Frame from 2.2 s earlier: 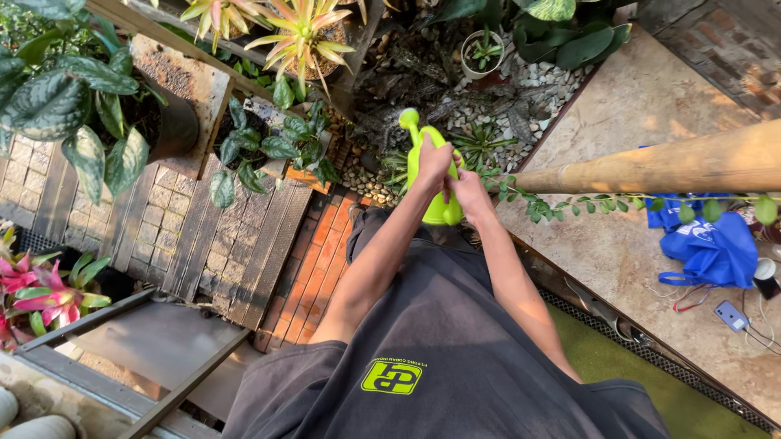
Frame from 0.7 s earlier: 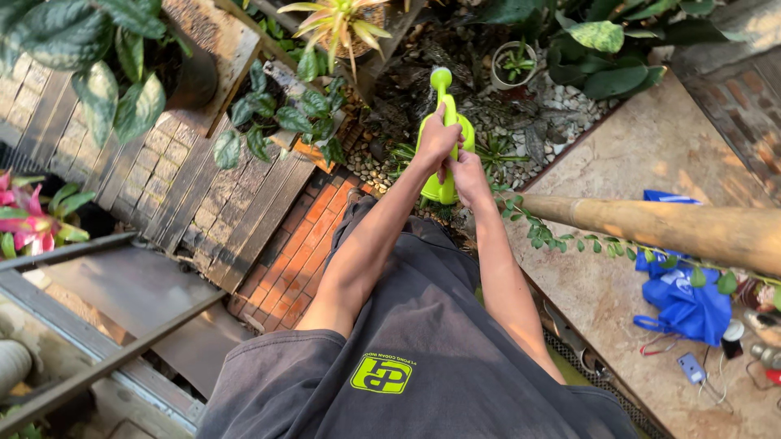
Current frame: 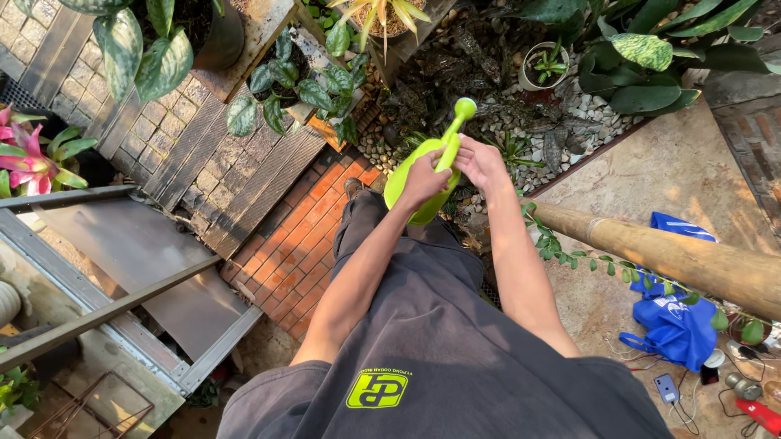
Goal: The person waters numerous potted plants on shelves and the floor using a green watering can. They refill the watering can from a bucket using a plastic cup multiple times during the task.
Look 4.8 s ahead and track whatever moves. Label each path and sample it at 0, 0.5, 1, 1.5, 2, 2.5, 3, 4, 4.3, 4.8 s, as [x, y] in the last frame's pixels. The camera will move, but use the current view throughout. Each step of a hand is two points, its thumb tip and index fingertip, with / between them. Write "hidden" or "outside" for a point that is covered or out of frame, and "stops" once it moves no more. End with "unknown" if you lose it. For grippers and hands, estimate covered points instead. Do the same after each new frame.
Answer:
lime green watering can: [422, 179] [432, 158] [400, 196] [289, 223] [157, 221] [17, 150] outside outside outside outside
left hand: [451, 169]/[446, 144] [452, 176]/[445, 172] [405, 216]/[399, 218] [287, 265]/[292, 257] [217, 261]/[215, 256] [91, 181]/[99, 184] outside outside outside outside
right hand: [458, 129]/[448, 133] [468, 119]/[467, 116] [428, 157]/[426, 152] [289, 205]/[306, 182] [137, 224]/[134, 198] outside outside outside outside outside

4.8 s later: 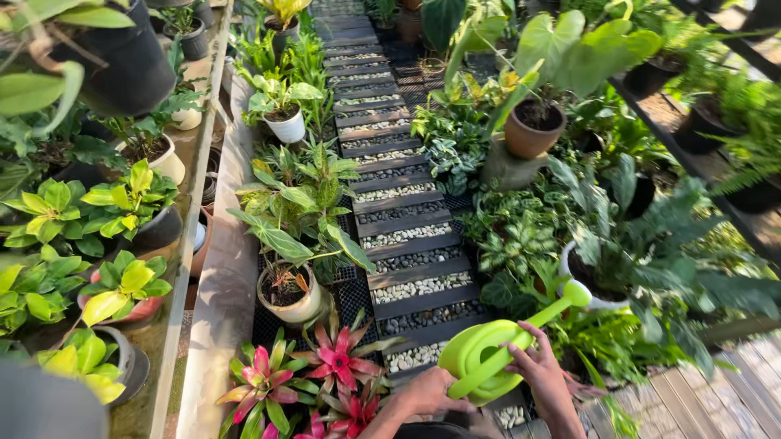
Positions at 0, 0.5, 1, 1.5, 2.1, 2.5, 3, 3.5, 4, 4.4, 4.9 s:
lime green watering can: [486, 359] [437, 187] [444, 110] [439, 57] [437, 28] [431, 11] outside outside outside outside outside
left hand: [469, 413]/[461, 403] [449, 222]/[448, 225] [447, 106]/[443, 119] [443, 47]/[443, 58] [442, 26]/[442, 34] [429, 1]/[428, 9] outside outside outside outside outside
right hand: [509, 345]/[516, 322] [443, 175]/[445, 165] [462, 89]/[460, 91] [458, 37]/[459, 40] [460, 15]/[460, 18] [448, 4]/[449, 5] outside outside outside outside outside

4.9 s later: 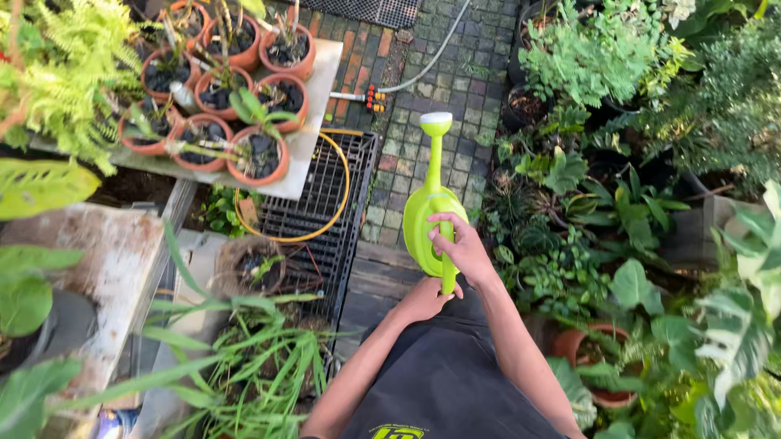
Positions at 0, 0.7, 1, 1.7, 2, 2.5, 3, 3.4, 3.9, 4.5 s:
lime green watering can: [434, 227] [424, 19] outside outside outside outside outside outside outside outside
left hand: [452, 296]/[457, 295] [457, 70]/[460, 66] outside outside outside outside outside outside outside outside
right hand: [431, 236]/[430, 224] [418, 21]/[411, 18] outside outside outside outside outside outside outside outside

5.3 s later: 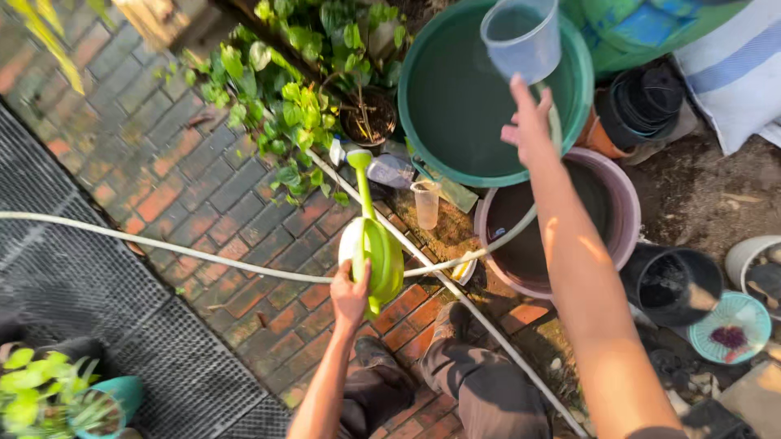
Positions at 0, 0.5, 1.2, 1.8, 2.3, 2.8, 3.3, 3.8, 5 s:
lime green watering can: [371, 259] [360, 243] [357, 233] [355, 231] [362, 231] [371, 239] [373, 242] stops
large translucent plastic cup: [522, 39] [503, 63] [476, 115] [460, 172] [445, 220] [421, 264] [415, 262] [411, 266] [413, 256]
left hand: [367, 263]/[363, 262] [363, 252]/[352, 247] [353, 246]/[341, 226] [349, 241]/[340, 226] [357, 243]/[347, 225] [371, 250]/[357, 231] [373, 251]/[360, 233] [373, 251]/[357, 237] [385, 261]/[366, 253]
right hand: [515, 76]/[548, 84] [524, 14]/[581, 38] [469, 92]/[519, 53] unknown

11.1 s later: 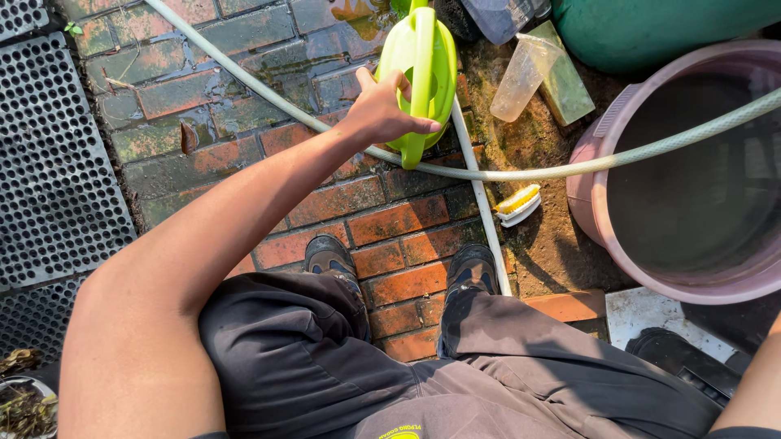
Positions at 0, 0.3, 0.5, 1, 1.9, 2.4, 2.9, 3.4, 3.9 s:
large translucent plastic cup: hidden hidden [539, 29] [504, 88] [500, 95] [505, 86] [505, 87] [522, 80] [534, 81]
left hand: [435, 130]/[401, 95] [432, 132]/[399, 95] [431, 133]/[401, 96] [433, 135]/[404, 95] [433, 135]/[412, 104] [434, 136]/[409, 92] [421, 145]/[413, 100] [434, 143]/[435, 106] [443, 144]/[419, 80]

